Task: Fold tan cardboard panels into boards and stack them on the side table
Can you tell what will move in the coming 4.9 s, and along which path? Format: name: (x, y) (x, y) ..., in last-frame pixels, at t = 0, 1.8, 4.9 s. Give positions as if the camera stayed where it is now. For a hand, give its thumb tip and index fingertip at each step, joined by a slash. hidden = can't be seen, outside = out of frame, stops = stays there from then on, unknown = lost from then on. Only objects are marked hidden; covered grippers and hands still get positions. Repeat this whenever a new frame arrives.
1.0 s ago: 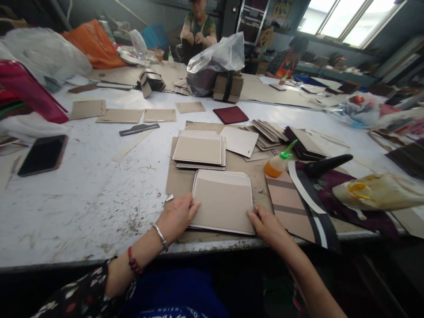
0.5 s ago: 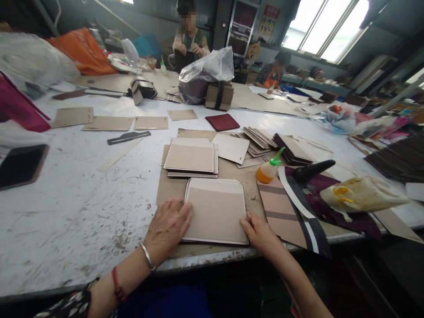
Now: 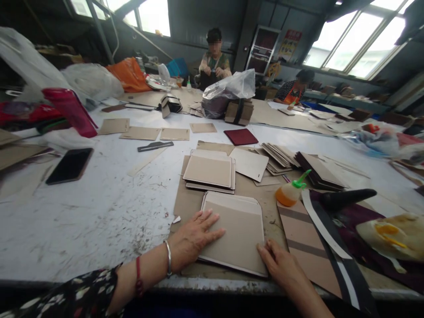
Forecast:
rounded cream board with tan facing: (232, 231) (230, 226) (217, 172)
left hand: (200, 240)/(223, 232) (208, 227)/(203, 207) unknown
right hand: (260, 246)/(263, 254) (262, 238)/(260, 233) (191, 128)/(198, 128)

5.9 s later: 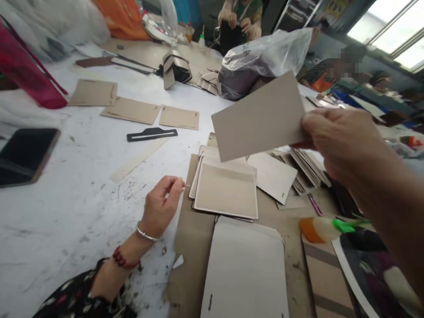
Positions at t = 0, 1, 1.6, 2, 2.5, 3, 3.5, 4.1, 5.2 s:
tan cardboard panel: (260, 118) outside (256, 312) (252, 300) (248, 294) stops
left hand: (181, 181)/(183, 186) outside (212, 304)/outside (211, 288)/(202, 303) (209, 286)/(202, 300) (209, 286)/(202, 293) (209, 287)/(201, 298) (208, 286)/(202, 296) (208, 290)/(202, 304)
right hand: (298, 119)/(291, 126) outside outside outside outside outside outside outside outside

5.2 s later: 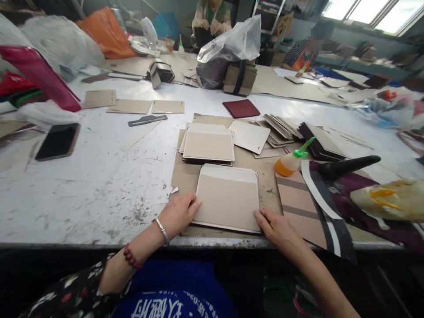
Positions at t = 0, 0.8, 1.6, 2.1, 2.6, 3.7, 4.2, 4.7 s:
tan cardboard panel: (227, 202) (227, 203) (227, 202) (228, 203) (228, 203) (227, 191) (227, 196) (227, 201)
left hand: (197, 202)/(193, 209) (198, 202)/(194, 209) (199, 202)/(195, 207) (199, 204)/(194, 208) (197, 213)/(223, 209) (213, 199)/(221, 199) unknown
right hand: (257, 213)/(261, 223) (257, 213)/(260, 223) (256, 213)/(258, 220) (256, 214)/(258, 221) (257, 213)/(257, 221) (221, 193)/(221, 176) unknown

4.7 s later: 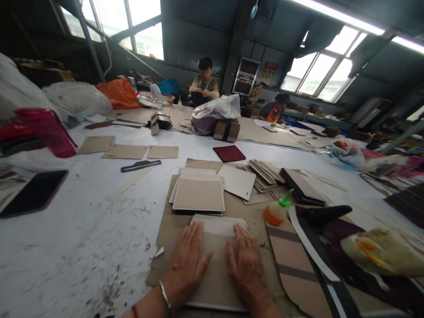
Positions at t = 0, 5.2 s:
tan cardboard panel: (217, 267) (194, 200)
rounded cream board: (217, 260) (194, 196)

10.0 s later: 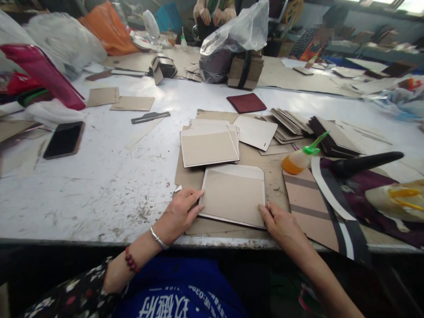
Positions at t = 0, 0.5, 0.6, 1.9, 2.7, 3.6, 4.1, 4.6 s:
left hand: (201, 205)/(205, 192) (202, 205)/(206, 192) (202, 205)/(206, 192) (202, 206)/(207, 193) (197, 201)/(206, 192) (202, 206)/(210, 197) (210, 214)/(214, 198) (209, 217)/(216, 200)

